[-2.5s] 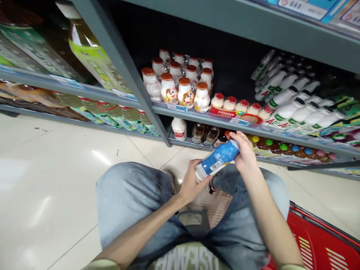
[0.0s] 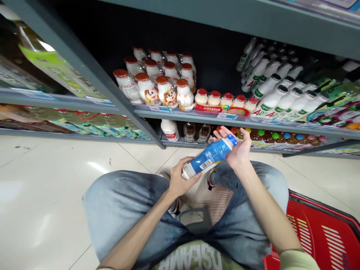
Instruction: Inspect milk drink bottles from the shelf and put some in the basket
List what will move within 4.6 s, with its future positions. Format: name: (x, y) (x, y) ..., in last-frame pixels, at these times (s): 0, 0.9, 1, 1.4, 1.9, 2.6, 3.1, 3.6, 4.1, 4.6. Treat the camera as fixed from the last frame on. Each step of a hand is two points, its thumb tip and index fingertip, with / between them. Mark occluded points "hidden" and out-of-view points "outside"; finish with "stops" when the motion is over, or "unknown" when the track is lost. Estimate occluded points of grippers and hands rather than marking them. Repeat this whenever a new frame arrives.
white milk drink bottle with blue cap: (209, 157) (205, 164) (205, 159) (207, 162) (217, 153) (209, 159) (217, 159) (217, 155) (216, 152) (214, 156)
left hand: (200, 172)/(192, 160) (191, 161)/(197, 166) (190, 159)/(197, 168) (196, 164)/(202, 172) (211, 169)/(200, 153) (209, 178)/(197, 160) (209, 181)/(200, 162) (210, 177)/(199, 159) (197, 168)/(194, 157) (197, 170)/(201, 171)
right hand: (239, 128)/(223, 126) (234, 128)/(227, 132) (231, 126)/(226, 130) (228, 126)/(227, 132) (241, 124)/(242, 129) (233, 128)/(235, 131) (235, 129)/(238, 134) (235, 125)/(237, 132) (238, 126)/(237, 125) (234, 128)/(234, 126)

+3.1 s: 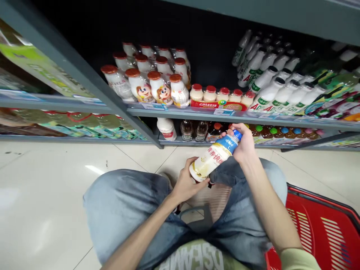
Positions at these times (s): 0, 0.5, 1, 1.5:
white milk drink bottle with blue cap: (215, 156) (215, 152) (214, 148) (211, 152)
left hand: (208, 179)/(198, 159) (208, 174)/(197, 156) (195, 165)/(191, 154) (195, 168)/(198, 168)
right hand: (232, 124)/(235, 129) (232, 120)/(235, 127) (236, 121)/(234, 120) (231, 123)/(231, 121)

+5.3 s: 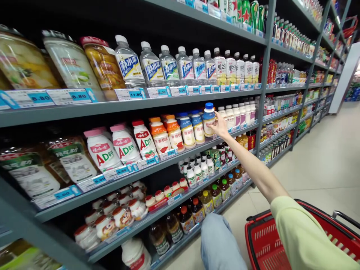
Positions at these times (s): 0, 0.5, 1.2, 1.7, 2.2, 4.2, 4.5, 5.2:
right hand: (206, 125)/(211, 112) (207, 126)/(209, 114) (208, 126)/(208, 109) (206, 126)/(199, 108) (204, 127)/(198, 108) (201, 112)/(201, 109) stops

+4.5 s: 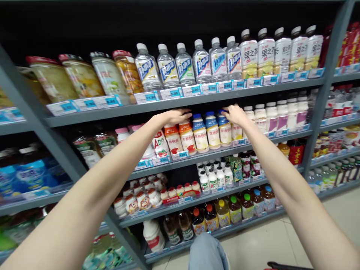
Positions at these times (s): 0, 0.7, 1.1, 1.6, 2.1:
left hand: (191, 115)/(191, 110) (170, 124)/(173, 122) (172, 124)/(175, 122) (184, 122)/(185, 121) (153, 127)/(156, 124)

